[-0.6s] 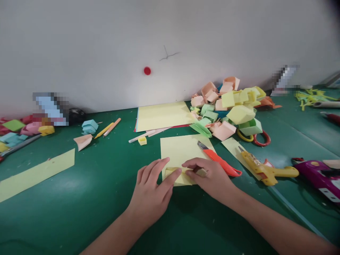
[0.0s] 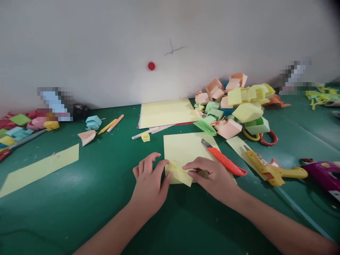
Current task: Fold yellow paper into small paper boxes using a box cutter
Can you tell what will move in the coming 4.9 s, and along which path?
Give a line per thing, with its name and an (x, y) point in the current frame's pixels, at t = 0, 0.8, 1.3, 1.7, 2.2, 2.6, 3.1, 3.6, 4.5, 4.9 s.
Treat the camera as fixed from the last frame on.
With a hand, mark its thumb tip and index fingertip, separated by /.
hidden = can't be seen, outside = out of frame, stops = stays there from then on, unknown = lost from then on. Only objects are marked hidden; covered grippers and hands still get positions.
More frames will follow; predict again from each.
left hand: (166, 171)/(168, 164) (164, 179)/(170, 177) (170, 182)/(177, 181) (170, 182)/(175, 183) (169, 181)/(176, 179) (168, 182)/(180, 173) (169, 180)/(175, 173) (173, 184)/(178, 171) (160, 167)/(161, 168) (170, 185)/(174, 179)
right hand: (191, 171)/(183, 170) (192, 168)/(185, 169) (194, 170)/(183, 172) (196, 173)/(182, 176) (193, 174)/(187, 177) (197, 179)/(193, 183) (193, 185)/(188, 183) (192, 184)/(185, 183) (187, 197)/(181, 177) (189, 188)/(185, 177)

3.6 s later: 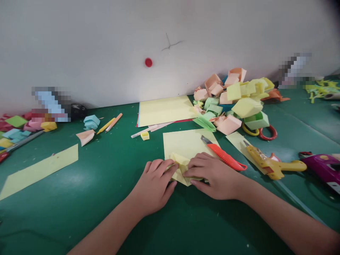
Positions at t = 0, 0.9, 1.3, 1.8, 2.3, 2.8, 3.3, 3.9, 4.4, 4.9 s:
folded yellow paper: (181, 170) (178, 172) (179, 171) (179, 170) (182, 169) (180, 167) (182, 171) (178, 178) (177, 187) (181, 196)
left hand: (174, 181)/(179, 168) (160, 165)/(162, 166) (171, 182)/(175, 177) (168, 174)/(168, 176) (170, 176)/(176, 174) (179, 204)/(185, 178) (168, 189)/(170, 195) (168, 182)/(167, 175) (169, 182)/(166, 184) (173, 191)/(176, 197)
right hand: (193, 181)/(185, 179) (188, 194)/(181, 174) (190, 185)/(186, 174) (194, 173)/(195, 178) (194, 170)/(194, 169) (191, 181)/(186, 180) (207, 175)/(204, 182) (190, 188)/(184, 179) (194, 185)/(192, 191) (188, 190)/(184, 191)

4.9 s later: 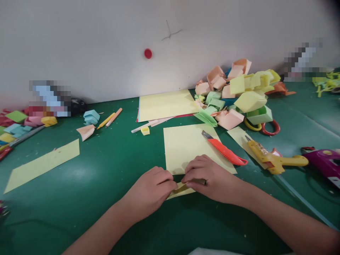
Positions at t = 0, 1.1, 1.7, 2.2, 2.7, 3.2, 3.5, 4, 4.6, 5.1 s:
folded yellow paper: (181, 189) (181, 192) (181, 181) (195, 161) (195, 163) (192, 164) (193, 160) (196, 169) stops
left hand: (173, 185)/(176, 190) (153, 202)/(165, 198) (167, 171)/(167, 175) (189, 153)/(185, 156) (190, 149)/(185, 154) (187, 150)/(181, 154) (188, 144)/(186, 148) (192, 152)/(190, 162) (189, 158)/(195, 154) (185, 156)/(190, 155)
right hand: (188, 183)/(183, 185) (201, 182)/(196, 181) (189, 176)/(182, 176) (200, 152)/(199, 155) (199, 153)/(197, 154) (195, 156)/(194, 156) (197, 154)/(194, 155) (196, 157)/(196, 158) (195, 158)/(198, 151) (195, 158)/(193, 148)

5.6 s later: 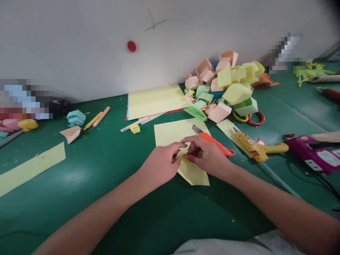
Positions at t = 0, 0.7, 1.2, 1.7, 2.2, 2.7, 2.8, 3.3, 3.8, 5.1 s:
left hand: (180, 158)/(187, 149) (179, 158)/(184, 141) (180, 156)/(178, 158) (180, 155)/(179, 158) (180, 155)/(177, 159) (178, 153)/(175, 155) (179, 154)/(178, 155) stops
right hand: (186, 156)/(182, 144) (186, 157)/(180, 139) (187, 154)/(180, 143) (186, 155)/(184, 150) (185, 155)/(201, 159) (190, 148)/(203, 153) (190, 148)/(202, 153) (188, 155)/(195, 159) (188, 159)/(187, 159) (187, 155)/(188, 157)

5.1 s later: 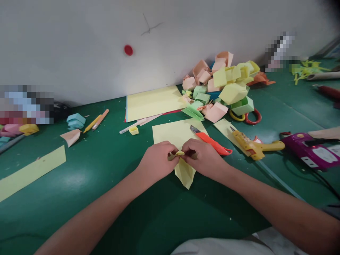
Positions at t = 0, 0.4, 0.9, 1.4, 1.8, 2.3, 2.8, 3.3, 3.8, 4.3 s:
left hand: (178, 156)/(176, 158) (177, 157)/(177, 160) (175, 158)/(175, 161) (177, 161)/(175, 165) (176, 158)/(173, 162) (175, 156)/(175, 160) (175, 155)/(173, 159) (177, 156)/(174, 158) (174, 159)/(177, 160) (178, 160)/(179, 159)
right hand: (184, 155)/(185, 157) (186, 156)/(184, 157) (183, 159)/(186, 161) (184, 158)/(185, 161) (184, 158)/(185, 159) (188, 157)/(180, 153) (187, 156)/(179, 151) (184, 156)/(182, 152) (190, 157)/(186, 157) (189, 159)/(184, 160)

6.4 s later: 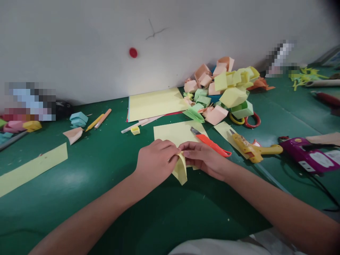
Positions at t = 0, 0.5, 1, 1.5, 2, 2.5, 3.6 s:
folded yellow paper: (181, 166) (182, 165) (182, 165) (185, 162) (190, 160) (175, 138) (164, 135)
left hand: (175, 151)/(179, 154) (178, 152)/(183, 151) (176, 151)/(181, 148) (178, 154)/(183, 146) (179, 163)/(190, 149) (174, 147)/(169, 137) (159, 136)/(160, 138)
right hand: (181, 153)/(179, 151) (183, 154)/(180, 149) (183, 152)/(179, 148) (184, 149)/(179, 147) (187, 146)/(182, 150) (182, 153)/(175, 144) (170, 132)/(164, 131)

